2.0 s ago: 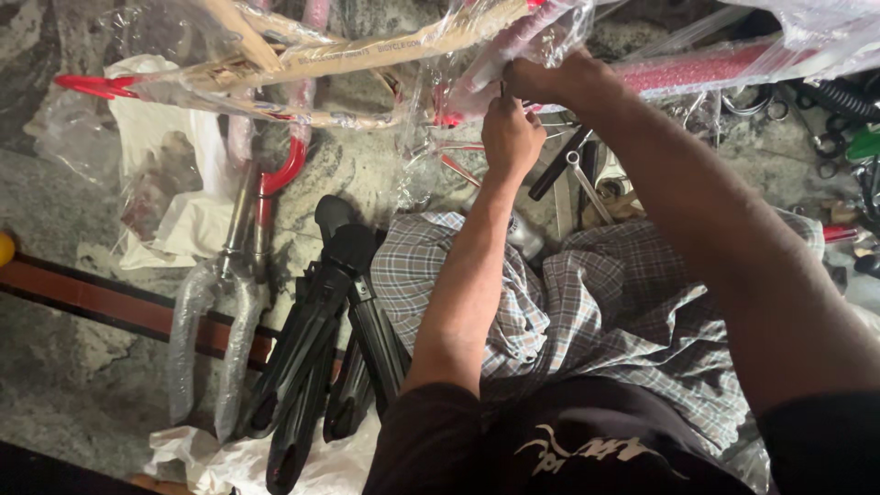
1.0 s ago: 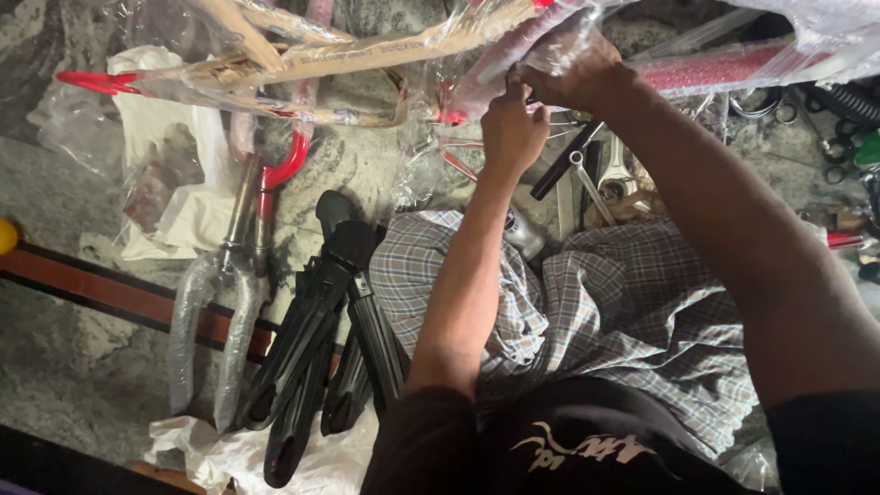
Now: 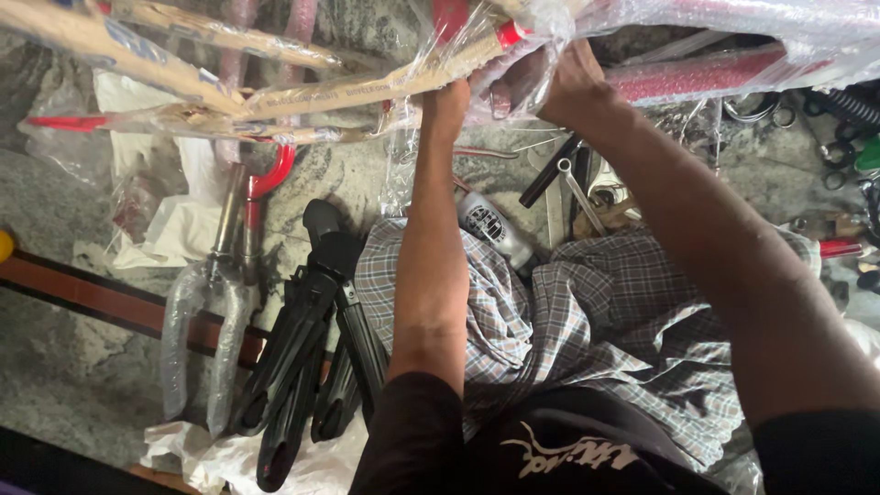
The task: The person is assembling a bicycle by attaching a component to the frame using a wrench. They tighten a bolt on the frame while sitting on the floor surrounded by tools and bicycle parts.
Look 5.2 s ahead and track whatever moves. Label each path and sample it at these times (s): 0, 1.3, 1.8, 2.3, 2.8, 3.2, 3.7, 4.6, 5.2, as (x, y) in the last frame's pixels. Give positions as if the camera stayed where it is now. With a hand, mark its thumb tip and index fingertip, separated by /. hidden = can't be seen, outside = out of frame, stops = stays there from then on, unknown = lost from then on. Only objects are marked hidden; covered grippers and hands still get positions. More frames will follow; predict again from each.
left hand: (460, 68)/(456, 56) (507, 109)/(495, 88) (489, 96)/(453, 66) (489, 88)/(466, 85) (488, 83)/(462, 74) (488, 86)/(472, 67) (495, 89)/(476, 66) (488, 89)/(480, 59) (502, 84)/(476, 64)
right hand: (529, 56)/(524, 38) (524, 124)/(523, 113) (504, 107)/(514, 101) (510, 101)/(514, 92) (501, 87)/(503, 58) (499, 61)/(513, 47) (522, 99)/(525, 99) (504, 96)/(518, 85) (521, 89)/(513, 91)

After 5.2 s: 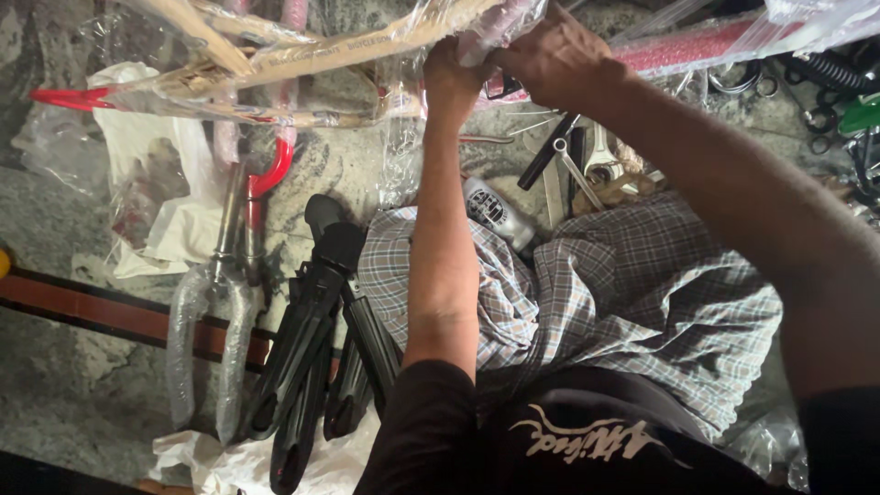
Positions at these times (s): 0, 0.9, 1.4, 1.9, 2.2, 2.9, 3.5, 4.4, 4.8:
left hand: (498, 62)/(471, 44) (483, 70)/(467, 60) (493, 62)/(469, 66) (491, 68)/(481, 61) (487, 64)/(478, 46) (492, 64)/(477, 45) (480, 72)/(476, 46) (498, 46)/(469, 25) (499, 53)/(479, 38)
right hand: (519, 63)/(510, 66) (515, 71)/(517, 76) (511, 68)/(515, 66) (509, 72)/(505, 73) (506, 70)/(512, 61) (520, 82)/(499, 78) (518, 80)/(519, 76) (506, 70)/(519, 61) (503, 63)/(518, 55)

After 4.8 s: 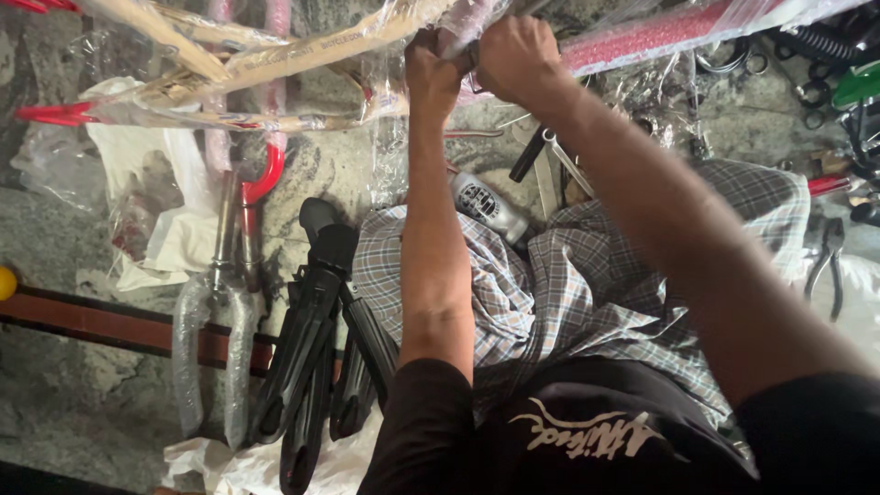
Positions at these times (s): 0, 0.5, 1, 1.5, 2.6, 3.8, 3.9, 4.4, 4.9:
plastic-wrapped red bicycle frame: (437, 16) (444, 23) (439, 31) (447, 34) (446, 36) (442, 32) (444, 31) (446, 37) (449, 39)
left hand: (480, 54)/(460, 40) (481, 57)/(464, 43) (483, 61)/(463, 28) (478, 73)/(454, 47) (479, 72)/(467, 41) (476, 67)/(458, 35) (474, 70)/(454, 44) (490, 71)/(471, 57) (488, 78)/(479, 63)
right hand: (486, 63)/(501, 54) (480, 48)/(486, 45) (499, 79)/(494, 72) (485, 69)/(482, 47) (492, 83)/(484, 65) (476, 63)/(469, 53) (477, 57)/(470, 46) (527, 94)/(521, 77) (481, 89)/(482, 74)

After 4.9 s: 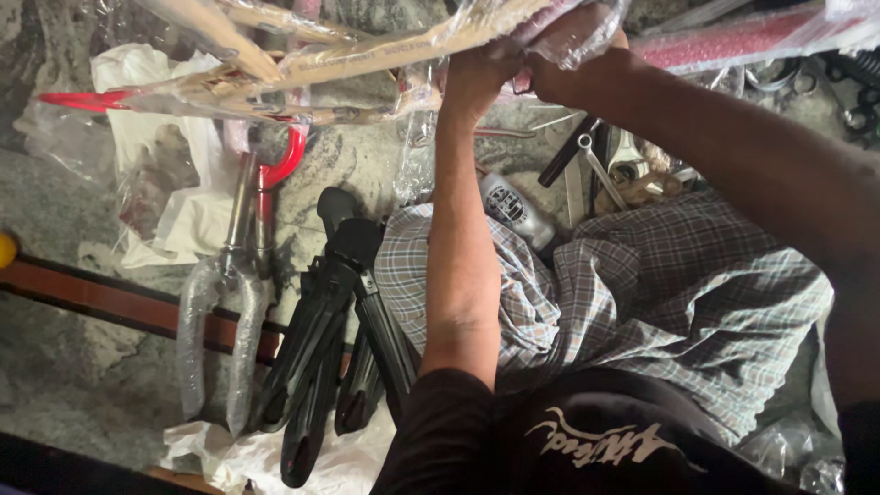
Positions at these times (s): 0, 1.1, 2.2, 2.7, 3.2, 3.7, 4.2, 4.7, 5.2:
left hand: (521, 71)/(513, 54) (517, 56)/(501, 49) (515, 71)/(516, 68) (518, 66)/(499, 35) (513, 58)/(498, 33) (517, 53)/(493, 26) (517, 74)/(499, 43) (506, 74)/(495, 49) (524, 64)/(496, 25)
right hand: (518, 82)/(520, 67) (503, 55)/(502, 25) (528, 70)/(508, 45) (524, 60)/(516, 43) (502, 42)/(495, 24) (513, 56)/(511, 27) (537, 73)/(547, 31) (532, 71)/(528, 64) (539, 49)/(528, 34)

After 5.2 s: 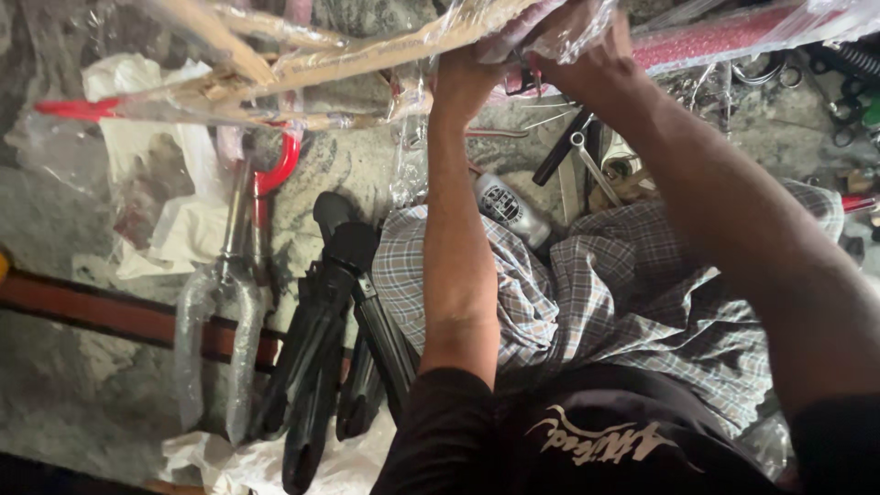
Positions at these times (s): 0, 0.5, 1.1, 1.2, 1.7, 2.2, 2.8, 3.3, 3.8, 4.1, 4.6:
left hand: (520, 67)/(491, 29) (502, 71)/(490, 40) (499, 69)/(489, 30) (500, 73)/(495, 41) (471, 39)/(473, 32) (490, 47)/(486, 27) (481, 48)/(480, 41) (479, 48)/(475, 48) stops
right hand: (535, 52)/(523, 38) (532, 75)/(526, 64) (513, 70)/(500, 56) (507, 62)/(498, 38) (500, 53)/(500, 33) (565, 19)/(524, 26) (519, 64)/(518, 42) (520, 54)/(519, 23) (521, 81)/(522, 45) (528, 71)/(517, 58) (529, 50)/(524, 19)

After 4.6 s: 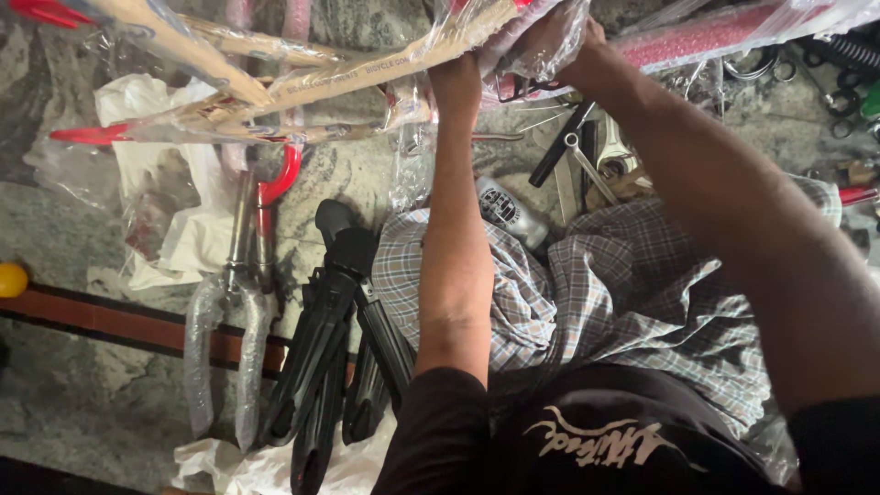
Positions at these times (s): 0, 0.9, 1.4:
right hand: (517, 54)/(512, 24) (513, 53)/(504, 23) (503, 76)/(515, 29)

